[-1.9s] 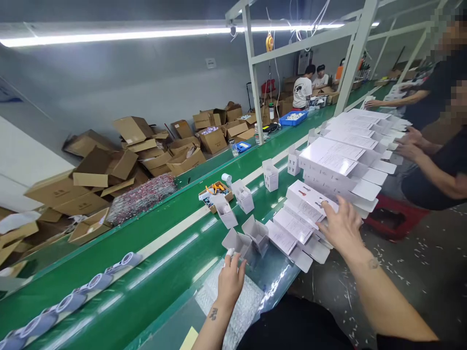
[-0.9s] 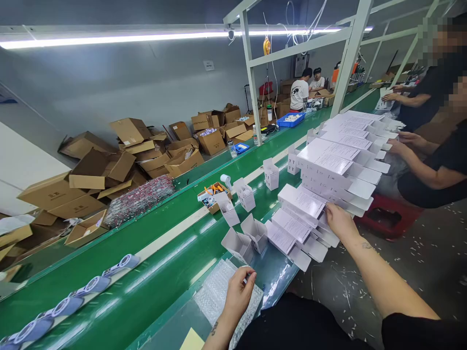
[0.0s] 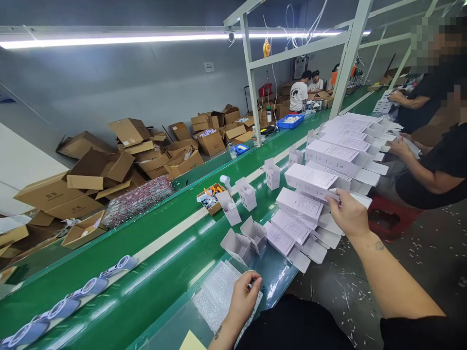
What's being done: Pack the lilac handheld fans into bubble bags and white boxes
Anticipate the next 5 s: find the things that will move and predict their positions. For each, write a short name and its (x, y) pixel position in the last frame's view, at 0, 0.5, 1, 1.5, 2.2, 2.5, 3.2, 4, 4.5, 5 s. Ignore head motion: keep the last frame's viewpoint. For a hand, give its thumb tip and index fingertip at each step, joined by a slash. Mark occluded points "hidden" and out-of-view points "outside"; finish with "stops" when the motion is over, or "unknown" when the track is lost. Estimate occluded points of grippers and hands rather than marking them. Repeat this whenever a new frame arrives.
white product box: (312, 181) (299, 205) (300, 203) (300, 203) (300, 203) (300, 203) hidden hidden hidden hidden
white product box: hidden (326, 176) (325, 178) (339, 144) (339, 155) hidden hidden hidden hidden hidden
left hand: (260, 278)/(262, 281) (301, 244)/(293, 219) (297, 235)/(288, 217) (273, 281)/(272, 277) (260, 289)/(259, 289) (255, 292)/(255, 291) (210, 312)/(225, 305) outside/(211, 316) outside outside/(249, 349)
right hand: (330, 198)/(333, 193) (323, 206)/(323, 202) (339, 198)/(344, 190) (351, 173)/(356, 169) (301, 245)/(298, 242) (300, 250)/(301, 245) (250, 294)/(254, 293) (216, 348)/outside outside (223, 329)/(220, 331)

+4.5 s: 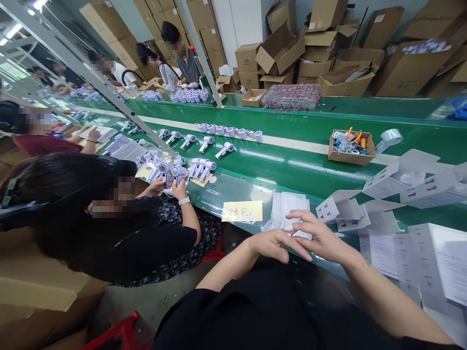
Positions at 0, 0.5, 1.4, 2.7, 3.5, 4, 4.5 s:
left hand: (291, 260)/(308, 260) (308, 285)/(321, 268) (296, 236)/(309, 225) (285, 233)/(289, 226) (277, 249)/(280, 245) (282, 256)/(287, 252) (285, 254)/(286, 247)
right hand: (295, 238)/(288, 233) (314, 236)/(313, 235) (300, 230)/(306, 224) (291, 220)/(297, 212) (276, 227)/(276, 206) (273, 232)/(276, 205) (280, 219)/(282, 208)

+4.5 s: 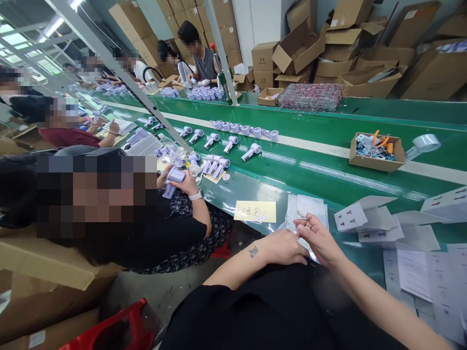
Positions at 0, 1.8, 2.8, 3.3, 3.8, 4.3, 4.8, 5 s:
lilac handheld fan: hidden hidden (271, 198) (319, 235) (363, 271) (333, 254) (330, 257) (330, 252)
clear bubble bag: (308, 214) (308, 214) (308, 214) (308, 214) (312, 214) (320, 211) (313, 205) (326, 206)
right hand: (303, 224)/(303, 212) (300, 254)/(289, 229) (317, 240)/(316, 240) (321, 228)/(315, 228) (363, 265)/(359, 262) (331, 244)/(326, 235) (323, 242)/(326, 232) (326, 241)/(332, 240)

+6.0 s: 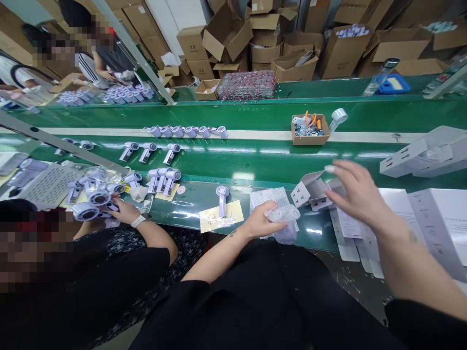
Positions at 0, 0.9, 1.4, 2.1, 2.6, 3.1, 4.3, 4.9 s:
lilac handheld fan: (283, 214) (301, 182) (300, 179) hidden hidden hidden hidden hidden
lilac handheld fan: (222, 199) (222, 199) (222, 199) (221, 198) (295, 198) (316, 246) (301, 224) (297, 217)
clear bubble bag: (283, 214) (301, 182) (300, 179) hidden hidden hidden hidden hidden
clear bubble bag: (270, 202) (270, 202) (270, 202) (270, 202) (270, 202) (273, 206) (300, 216) (304, 213)
white product box: (309, 190) (308, 184) (298, 176) (340, 163) (379, 150) stops
white product box: (326, 197) (326, 197) (326, 197) (326, 197) (326, 197) (326, 197) (326, 197) (337, 193)
left hand: (288, 225)/(281, 212) (304, 190)/(298, 179) (292, 202)/(292, 197) (228, 200)/(226, 203) (290, 222)/(290, 222) (283, 222)/(282, 224) (297, 210)/(294, 213) (294, 198)/(290, 200)
right hand: (321, 193)/(317, 181) (304, 185)/(301, 182) (312, 165)/(306, 163) unknown

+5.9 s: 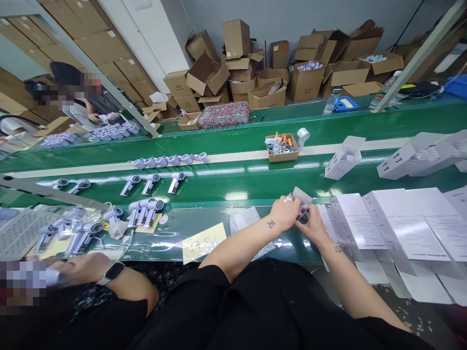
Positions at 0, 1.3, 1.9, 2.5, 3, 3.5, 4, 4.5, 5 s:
lilac handheld fan: hidden hidden hidden (202, 229) (202, 229) (203, 230) (238, 251) (254, 250) (263, 251)
clear bubble bag: (247, 224) (235, 232) (228, 236) (241, 237) (168, 268) (183, 231) (232, 222) (249, 204) (240, 223)
clear bubble bag: hidden (260, 226) (254, 235) stops
white product box: (302, 207) (289, 169) stops
left hand: (302, 212)/(298, 204) (260, 255)/(258, 249) (221, 249)/(225, 246) (223, 265)/(231, 258) (163, 273)/(167, 268) (189, 240)/(193, 235) (229, 229)/(235, 230) (243, 249)/(250, 247) (255, 248)/(259, 248)
right hand: (294, 221)/(303, 208) (260, 237)/(259, 228) (252, 245)/(255, 238) (251, 205)/(256, 209) unknown

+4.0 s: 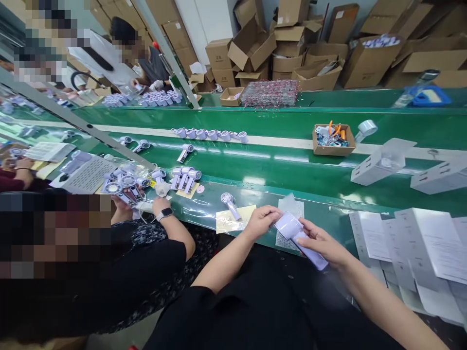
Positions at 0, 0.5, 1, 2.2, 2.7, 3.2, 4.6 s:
lilac handheld fan: (299, 238) (314, 242) (324, 245) (370, 245) (339, 232) (339, 213) hidden
lilac handheld fan: (231, 204) (231, 204) (231, 204) (231, 204) (231, 204) (231, 204) (269, 208)
clear bubble bag: (287, 207) (309, 193) (292, 210) (349, 242) (324, 227) (325, 207) hidden
white product box: (370, 234) (370, 234) (370, 234) (370, 234) (371, 231) (346, 224) (345, 158)
left hand: (280, 213)/(284, 215) (292, 236)/(298, 236) (303, 239)/(306, 239) (341, 256)/(343, 217) (327, 219)/(319, 216) (312, 192)/(309, 190) (273, 211)/(274, 217)
right hand: (298, 239)/(293, 219) (309, 237)/(310, 229) (317, 234)/(318, 229) (391, 262)/(391, 270) (364, 242)/(370, 253) (335, 238)/(343, 231) (317, 192)/(318, 191)

